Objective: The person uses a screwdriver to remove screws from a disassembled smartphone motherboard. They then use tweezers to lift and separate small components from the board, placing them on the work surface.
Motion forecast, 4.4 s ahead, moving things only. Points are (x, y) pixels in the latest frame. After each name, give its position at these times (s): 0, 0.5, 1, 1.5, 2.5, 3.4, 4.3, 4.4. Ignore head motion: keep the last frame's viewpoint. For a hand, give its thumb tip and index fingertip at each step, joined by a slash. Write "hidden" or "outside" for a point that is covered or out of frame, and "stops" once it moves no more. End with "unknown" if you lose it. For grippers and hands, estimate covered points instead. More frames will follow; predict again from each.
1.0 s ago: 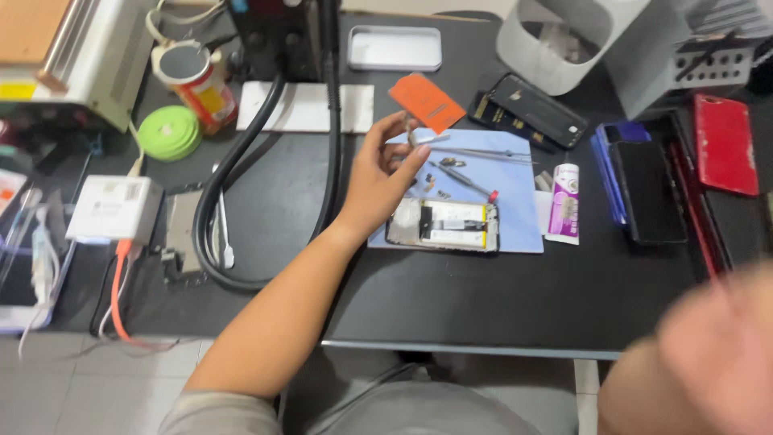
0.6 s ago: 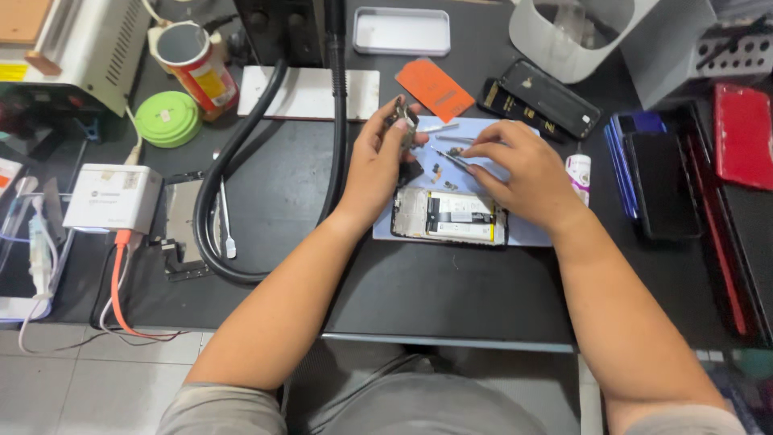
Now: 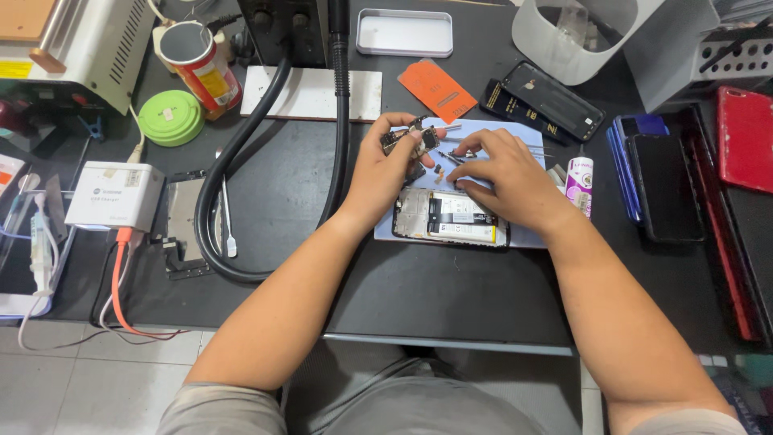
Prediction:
smartphone motherboard: (408, 137) (415, 147) (418, 146) (417, 148) (417, 148) (423, 146) (427, 158) (427, 158)
precision screwdriver with red cap: (465, 167) (465, 167) (465, 167) (465, 167) (465, 167) (484, 166) (485, 155) (485, 155)
left hand: (418, 134)/(418, 126) (414, 137)/(424, 127) (424, 141)/(431, 134) (426, 143)/(428, 135) (425, 143)/(427, 132) (434, 145)/(430, 136) (428, 175)/(436, 162) (430, 176)/(435, 162)
right hand: (461, 190)/(452, 180) (460, 186)/(459, 172) (462, 190)/(453, 175) (472, 181)/(473, 166) (466, 248)/(461, 187) (485, 178)/(493, 162) (474, 248)/(463, 188) (475, 248)/(461, 189)

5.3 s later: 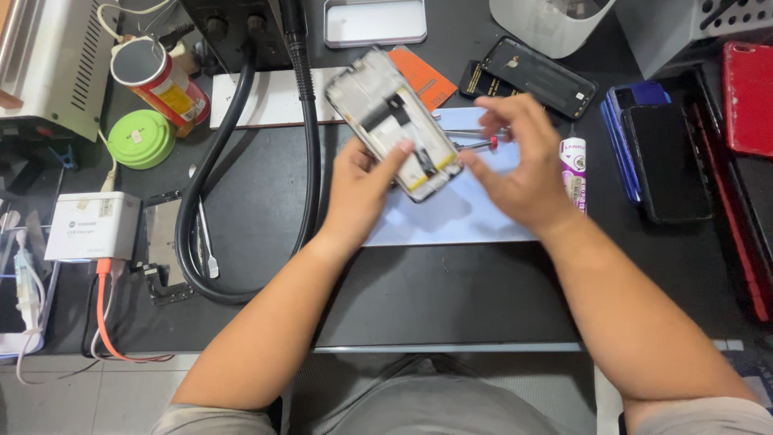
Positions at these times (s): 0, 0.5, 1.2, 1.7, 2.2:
open smartphone chassis with battery: (394, 124) (382, 131) (332, 125) (359, 126) (380, 132)
left hand: (406, 146)/(407, 130) (387, 141)/(390, 116) (324, 124)/(330, 102) (348, 125)/(358, 100) (392, 147)/(375, 113)
right hand: (456, 157)/(478, 107) (453, 156)/(463, 136) (420, 141)/(419, 126) (407, 133)/(405, 115) (442, 142)/(451, 125)

